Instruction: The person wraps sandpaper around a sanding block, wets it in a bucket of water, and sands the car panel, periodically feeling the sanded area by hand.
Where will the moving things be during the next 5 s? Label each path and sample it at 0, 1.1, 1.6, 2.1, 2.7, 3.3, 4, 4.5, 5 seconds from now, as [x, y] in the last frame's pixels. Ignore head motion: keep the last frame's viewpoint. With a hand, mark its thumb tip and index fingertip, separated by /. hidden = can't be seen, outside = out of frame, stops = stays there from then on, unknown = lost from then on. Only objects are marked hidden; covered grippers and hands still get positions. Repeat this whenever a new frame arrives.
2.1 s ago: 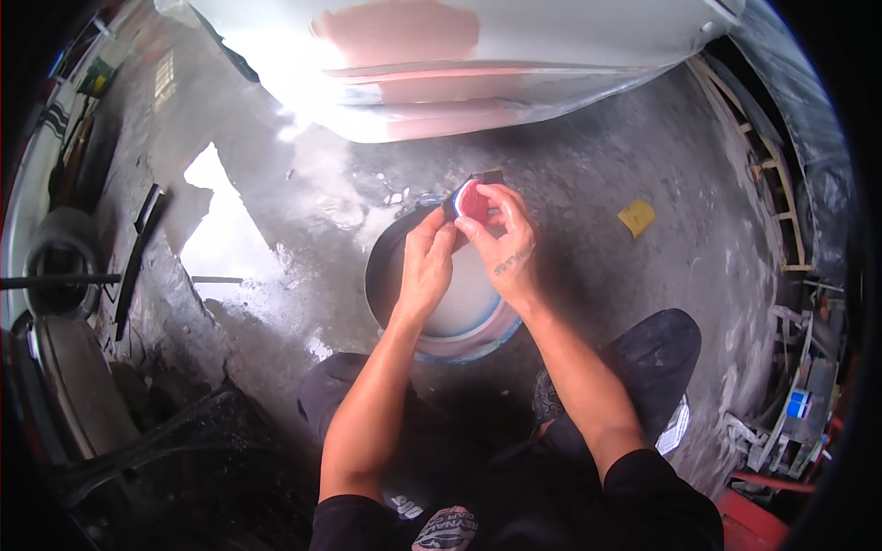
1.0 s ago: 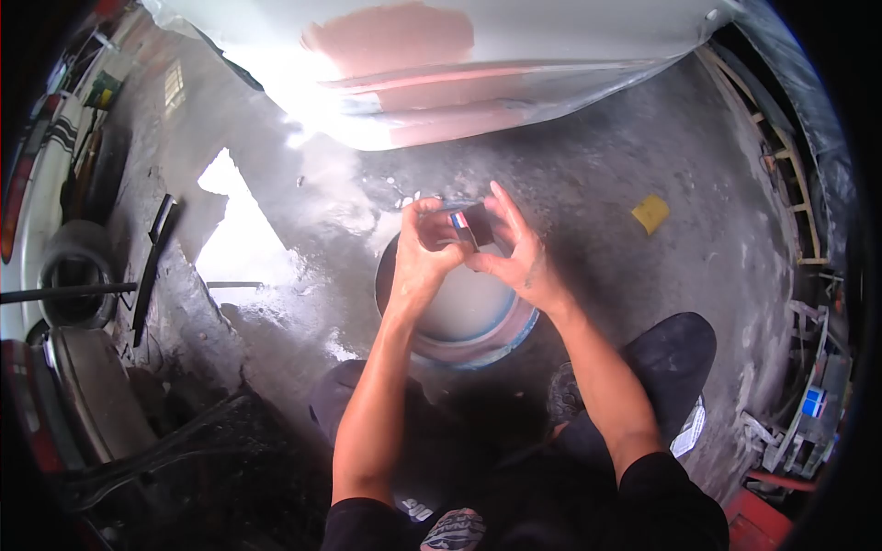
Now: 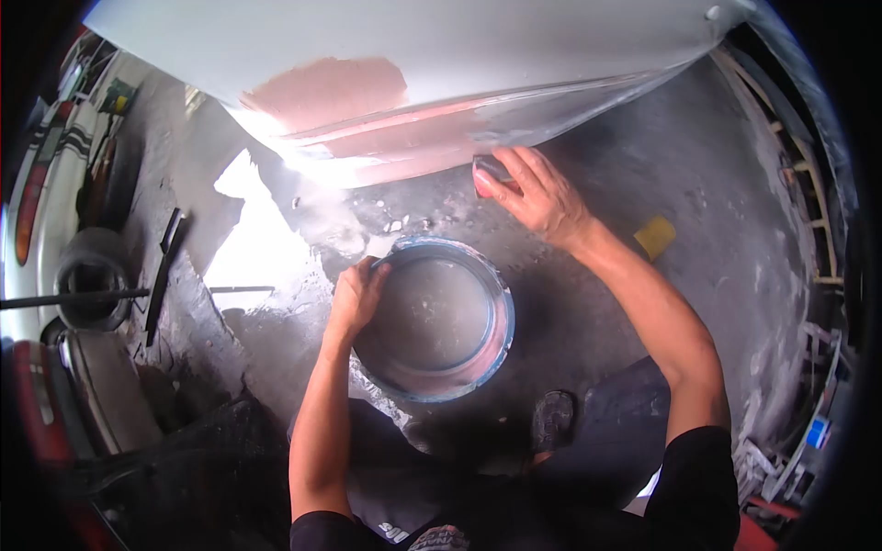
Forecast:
red sanding block wrapped in dark sandpaper: [489, 175] [481, 156] [447, 162] [399, 179] [482, 166] [508, 156] [521, 155] [462, 163] [513, 158]
right hand: [500, 188]/[482, 168] [485, 170]/[472, 147] [453, 179]/[438, 157] [423, 191]/[402, 174] [486, 186]/[470, 166] [513, 169]/[503, 148] [519, 167]/[515, 144] [469, 179]/[464, 155] [508, 171]/[498, 151]

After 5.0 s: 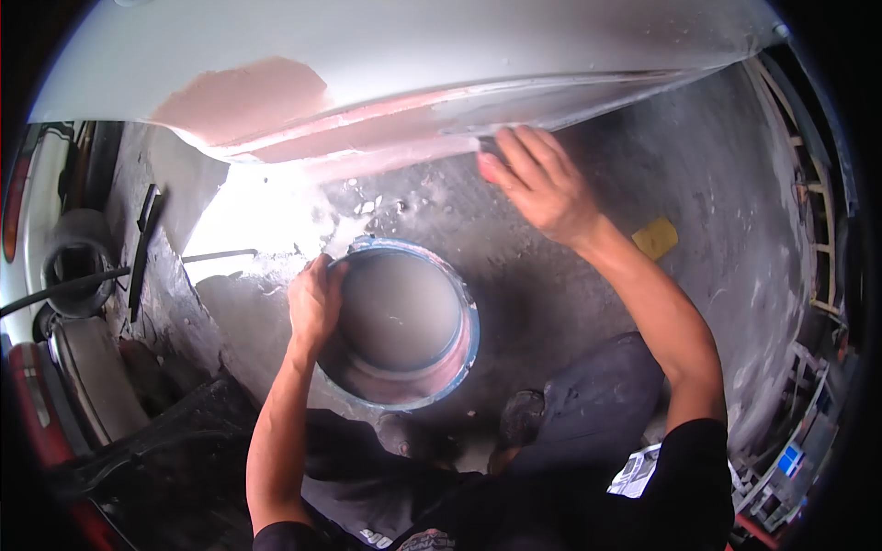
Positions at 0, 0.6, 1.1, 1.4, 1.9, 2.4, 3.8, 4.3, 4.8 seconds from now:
red sanding block wrapped in dark sandpaper: [492, 157] [480, 160] [453, 162] [492, 163] [407, 171] [431, 172] [323, 190] [358, 185] [403, 180]
right hand: [485, 171]/[473, 148] [492, 174]/[477, 153] [458, 177]/[445, 157] [496, 175]/[489, 155] [432, 187]/[416, 165] [447, 185]/[427, 166] [349, 211]/[328, 191] [379, 201]/[355, 182] [410, 199]/[386, 176]

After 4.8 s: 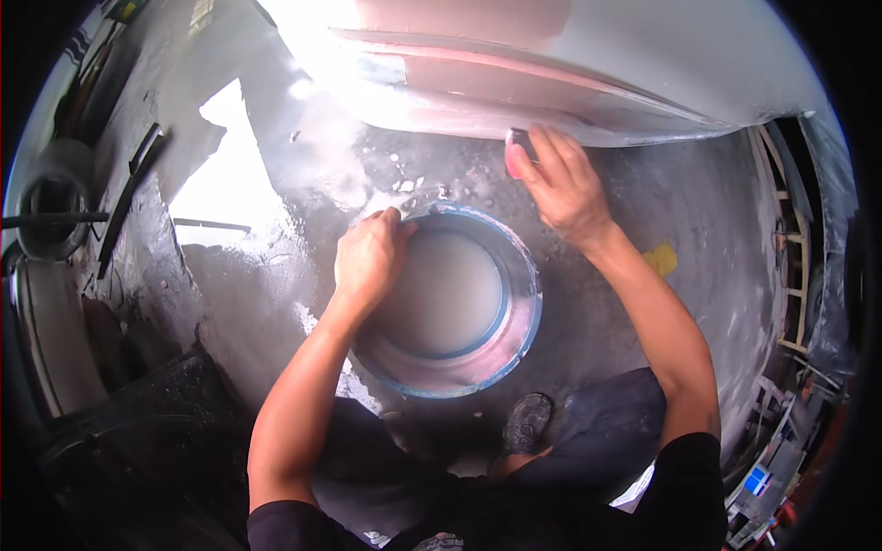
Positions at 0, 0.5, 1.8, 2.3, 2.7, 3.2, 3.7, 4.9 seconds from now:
red sanding block wrapped in dark sandpaper: [521, 152] [455, 142] [438, 140] [518, 151] [507, 147] [429, 132] [465, 139] [510, 149]
right hand: [519, 171]/[508, 142] [473, 157]/[458, 128] [455, 164]/[442, 138] [489, 160]/[478, 132] [509, 165]/[501, 137] [447, 157]/[426, 129] [483, 164]/[470, 138] [519, 171]/[507, 140]

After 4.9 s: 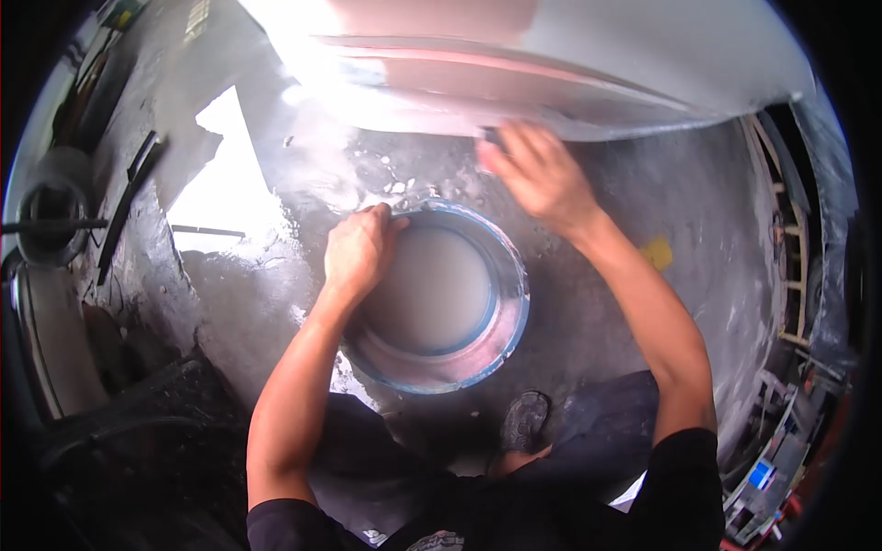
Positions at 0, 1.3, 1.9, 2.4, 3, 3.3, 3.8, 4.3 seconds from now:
red sanding block wrapped in dark sandpaper: [492, 146] [446, 294] [433, 129] [385, 124] [542, 137] [466, 129] [525, 137] [483, 125]
right hand: [502, 167]/[489, 137] [454, 306]/[444, 294] [446, 154]/[431, 129] [416, 147]/[396, 124] [537, 148]/[532, 126] [485, 151]/[474, 131] [504, 148]/[499, 130] [490, 148]/[481, 129]

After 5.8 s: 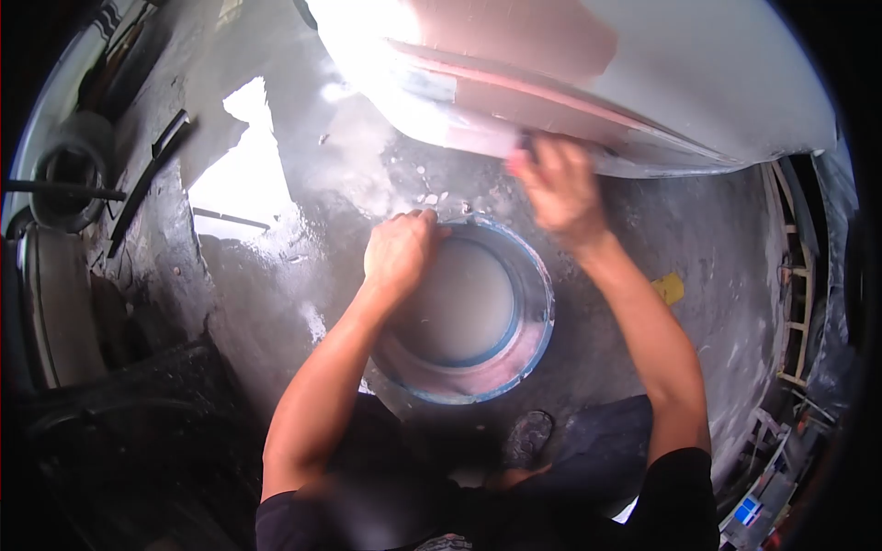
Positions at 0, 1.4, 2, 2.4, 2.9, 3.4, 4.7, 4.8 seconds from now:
red sanding block wrapped in dark sandpaper: [524, 153] [443, 137] [578, 167] [563, 168] [494, 150] [423, 129] [476, 145] [547, 162]
right hand: [515, 172]/[512, 148] [457, 161]/[446, 143] [572, 175]/[570, 158] [560, 175]/[556, 161] [491, 169]/[489, 148] [450, 154]/[433, 131] [489, 169]/[482, 147] [542, 178]/[538, 153]

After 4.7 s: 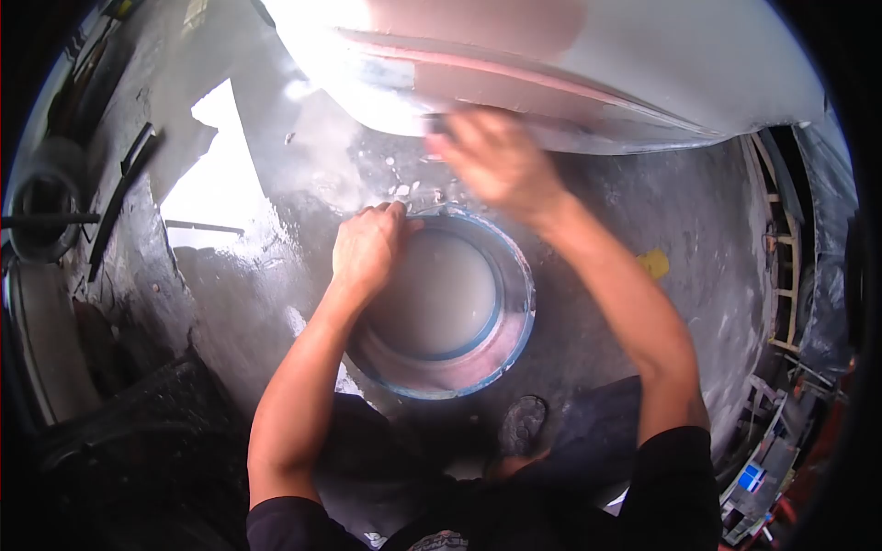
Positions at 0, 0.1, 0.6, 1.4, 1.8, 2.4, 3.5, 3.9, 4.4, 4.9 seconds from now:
red sanding block wrapped in dark sandpaper: [440, 132] [516, 145] [459, 145] [476, 146] [466, 143] [456, 146] [414, 138] [437, 136] [430, 150] [481, 301]
left hand: [417, 223]/[396, 224] [417, 220]/[395, 221] [418, 219]/[396, 220] [420, 217]/[395, 221] [423, 216]/[398, 220] [416, 220]/[394, 223] [417, 219]/[395, 220] [418, 218]/[396, 220] [419, 221]/[408, 209] [429, 230]/[439, 246]
right hand: [455, 157]/[445, 134] [512, 161]/[506, 136] [467, 163]/[451, 143] [478, 162]/[470, 143] [468, 159]/[457, 140] [470, 165]/[456, 149] [426, 160]/[410, 145] [451, 162]/[436, 142] [438, 183]/[424, 151] [484, 318]/[476, 294]

